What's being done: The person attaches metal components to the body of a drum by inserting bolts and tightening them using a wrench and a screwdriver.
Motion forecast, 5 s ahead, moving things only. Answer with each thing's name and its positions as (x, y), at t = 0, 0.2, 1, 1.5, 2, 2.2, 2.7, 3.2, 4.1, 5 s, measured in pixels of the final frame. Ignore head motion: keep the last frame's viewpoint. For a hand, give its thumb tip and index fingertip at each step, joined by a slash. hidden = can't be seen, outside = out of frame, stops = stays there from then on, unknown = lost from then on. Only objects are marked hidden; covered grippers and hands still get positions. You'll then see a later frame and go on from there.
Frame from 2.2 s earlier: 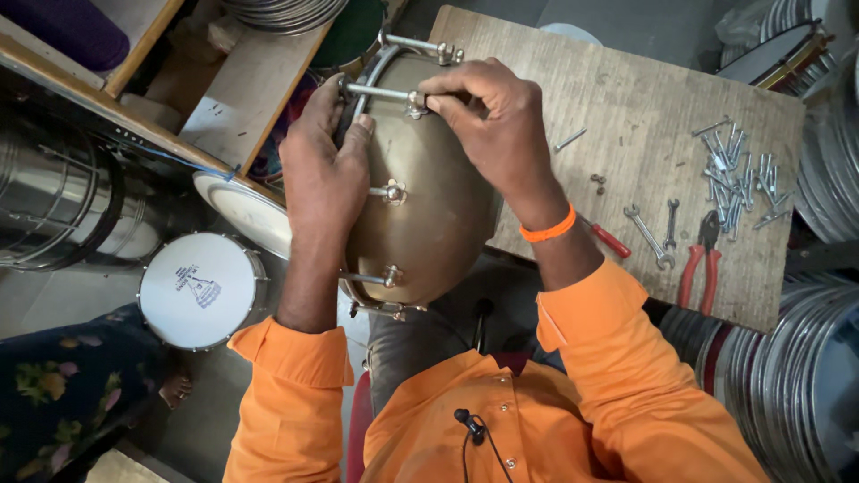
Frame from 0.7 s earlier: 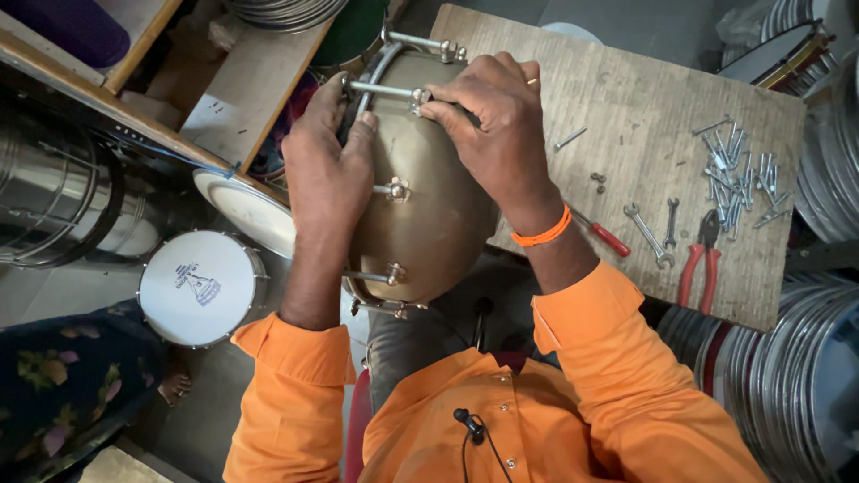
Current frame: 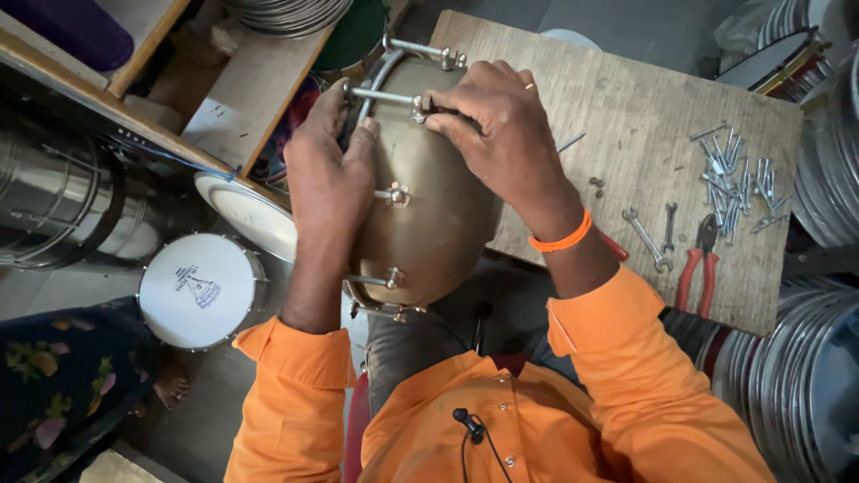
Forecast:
brass bowl-shaped drum: (419, 192) (421, 193) (417, 185) (414, 179) (413, 171) (412, 174) (417, 179) (424, 183) (412, 179) (429, 188)
large silver wrench: (647, 240) (647, 240) (647, 240) (647, 240) (647, 240) (647, 240) (640, 229) (638, 220) (410, 6) (401, 5)
small dark wrench: (668, 228) (668, 228) (668, 228) (668, 228) (668, 228) (668, 228) (668, 228) (669, 209) hidden hidden
small metal nut: (427, 103) (430, 105) (523, 191) (548, 215) stops
left hand: (370, 123)/(340, 75) (370, 125)/(343, 79) (365, 131)/(336, 85) (359, 132)/(341, 92) (367, 125)/(354, 87) (365, 129)/(351, 90) (365, 127)/(338, 76) (394, 130)/(360, 73) (388, 157)/(385, 74) (412, 80)/(399, 75)
right hand: (433, 121)/(438, 100) (431, 114)/(441, 85) (507, 87)/(510, 83) (589, 202)/(588, 192) (645, 253)/(657, 242) (647, 244)/(657, 239) (647, 253)/(668, 243) (673, 235)/(677, 229) (488, 20)/(515, 5) (489, 8)/outside

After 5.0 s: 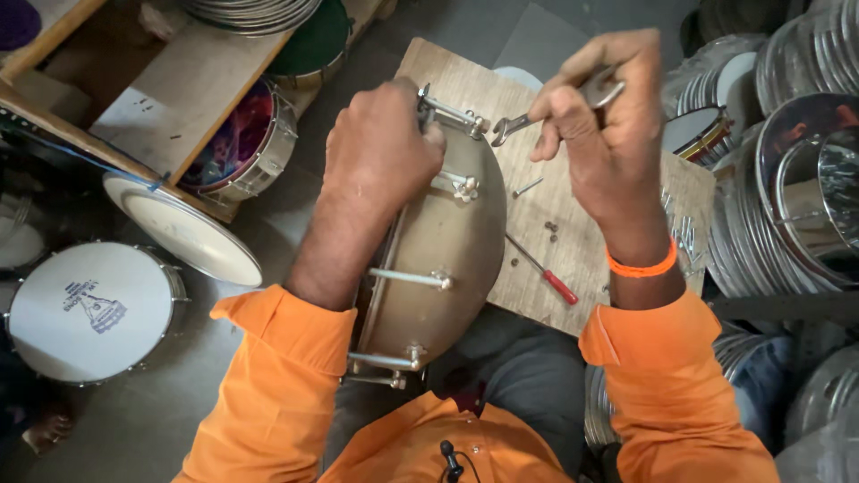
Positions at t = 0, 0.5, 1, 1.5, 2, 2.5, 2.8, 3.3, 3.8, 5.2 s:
large silver wrench: (553, 113) (508, 122) (437, 122) (511, 71) (500, 126) (503, 62) (508, 79) (536, 96) (496, 93) (528, 52)
left hand: (428, 126)/(412, 115) (424, 128)/(409, 114) (427, 131)/(408, 118) (425, 132)/(411, 118) (420, 130)/(404, 111) (417, 123)/(403, 107) (423, 126)/(408, 100) (422, 129)/(411, 96) (419, 131)/(409, 103) (420, 134)/(411, 104)
right hand: (562, 91)/(583, 74) (522, 129)/(551, 114) (458, 186)/(471, 180) (525, 19)/(527, 13) (505, 119)/(527, 100) (515, 15)/(520, 8) (498, 52)/(505, 54) (526, 106)/(548, 94) (482, 177)/(484, 177) (525, 51)/(538, 40)

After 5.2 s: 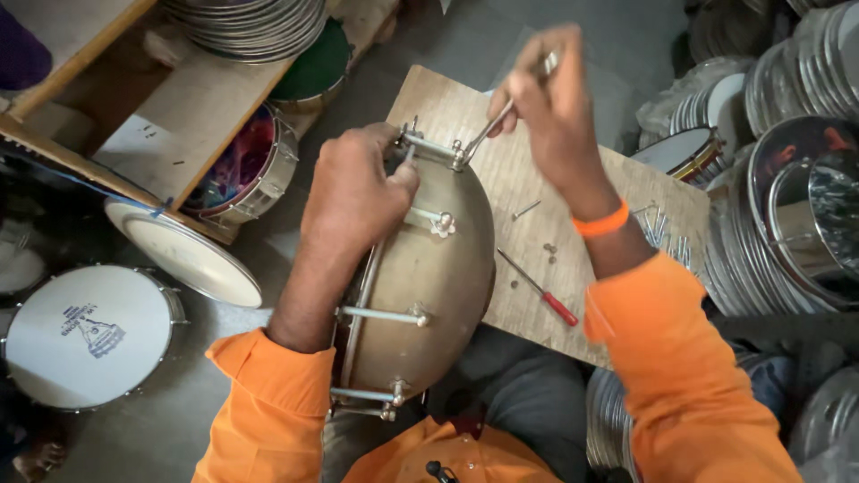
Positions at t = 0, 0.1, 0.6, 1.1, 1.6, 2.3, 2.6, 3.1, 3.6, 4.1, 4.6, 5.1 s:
brass bowl-shaped drum: (423, 272) (424, 276) (424, 278) (424, 276) (421, 275) (410, 292) (417, 294) (423, 293) (415, 276) (420, 275) (401, 281) (398, 276)
large silver wrench: (505, 111) (496, 110) (546, 127) (511, 169) (505, 121) (517, 222) (506, 253) (534, 240) (479, 307) (496, 310) stops
small metal nut: (513, 284) (513, 284) (513, 284) (513, 284) (513, 284) (513, 284) (513, 284) (513, 284) (513, 284) (494, 262) (456, 216) (424, 207)
left hand: (413, 169)/(403, 139) (415, 169)/(405, 141) (416, 164)/(405, 133) (414, 166)/(401, 135) (411, 166)/(402, 135) (391, 141)/(380, 122) (377, 235)/(358, 180) (376, 245)/(352, 186) (359, 239)/(334, 176) (359, 235)/(337, 193) (348, 238)/(322, 180) (351, 237)/(326, 178)
right hand: (511, 89)/(524, 79) (503, 71)/(506, 62) (560, 102)/(572, 99) (499, 170)/(521, 165) (505, 100)/(520, 94) (505, 221)/(507, 167) (491, 230)/(482, 200) (523, 233)/(515, 204) (471, 310)/(468, 294) (525, 294)/(514, 286) (459, 221)/(466, 206) (425, 215)/(436, 199)

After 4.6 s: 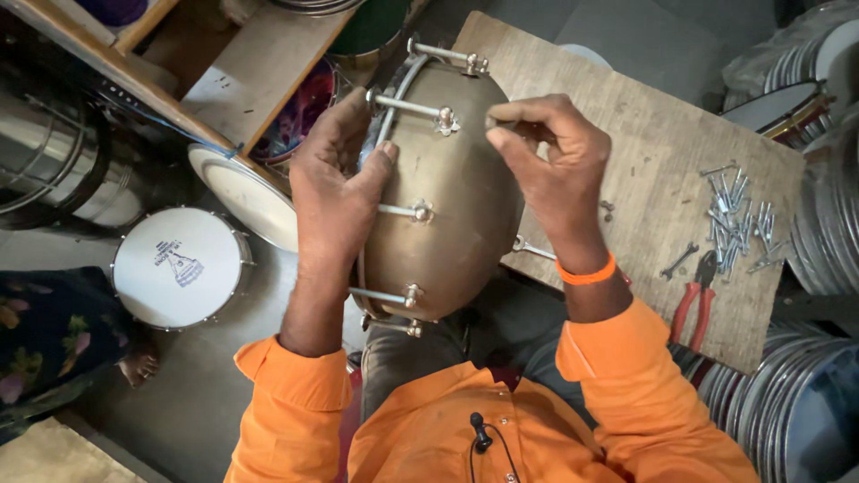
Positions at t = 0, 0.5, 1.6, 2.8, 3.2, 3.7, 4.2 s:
small metal nut: (490, 122) (459, 113) stops
right hand: (494, 131)/(501, 113) (461, 124)/(472, 106) (459, 127)/(468, 104) (458, 135)/(471, 117) (449, 115)/(465, 109) (461, 126)/(466, 108) (473, 126)/(457, 103)

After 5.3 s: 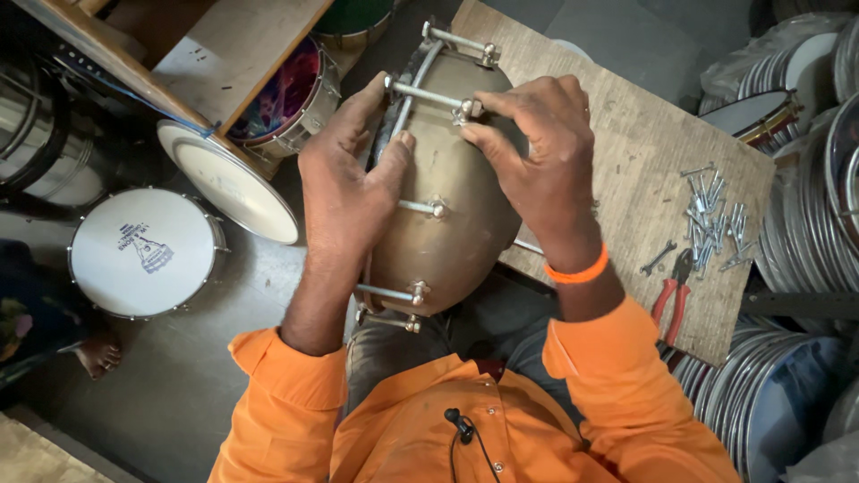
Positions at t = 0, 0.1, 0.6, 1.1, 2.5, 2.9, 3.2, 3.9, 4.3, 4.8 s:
large silver wrench: (529, 247) (529, 247) (529, 247) (529, 247) (529, 247) (529, 247) (551, 243) (557, 247) (674, 226) (550, 134)
small metal nut: (476, 109) (476, 107) (474, 107) (478, 105) (492, 119) (465, 101) (475, 109) (474, 112) (476, 110) (504, 120)
left hand: (404, 138)/(378, 73) (404, 139)/(379, 74) (404, 135)/(378, 73) (406, 140)/(380, 76) (423, 143)/(397, 69) (396, 130)/(369, 59) (406, 141)/(384, 75) (407, 140)/(386, 69) (408, 137)/(384, 66) (432, 146)/(405, 81)
right hand: (465, 125)/(483, 97) (472, 125)/(483, 100) (472, 123)/(485, 85) (467, 109)/(485, 104) (507, 107)/(501, 106) (562, 262)/(561, 242) (541, 273)/(548, 238) (568, 264)/(568, 262) (666, 213)/(664, 214) (585, 139)/(632, 78)

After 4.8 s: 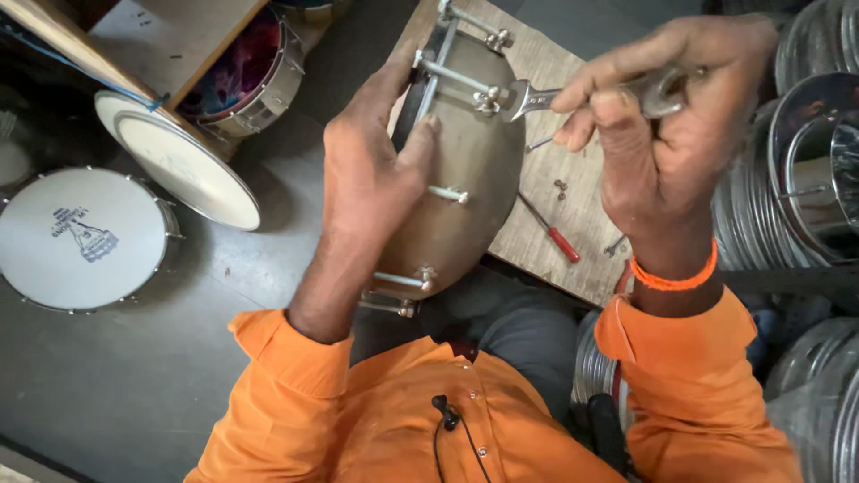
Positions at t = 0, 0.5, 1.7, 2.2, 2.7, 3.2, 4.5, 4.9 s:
large silver wrench: (591, 98) (546, 61) (635, 225) (678, 174) (539, 129) (449, 117) (481, 102) (589, 22)
left hand: (428, 120)/(402, 50) (432, 124)/(407, 47) (430, 124)/(406, 41) (432, 135)/(407, 59) stops
right hand: (606, 110)/(651, 52) (586, 37)/(604, 8) (635, 211)/(642, 207) (731, 133)/(765, 104) (588, 150)/(632, 108) (536, 152)/(539, 144) (584, 100)/(578, 91) outside

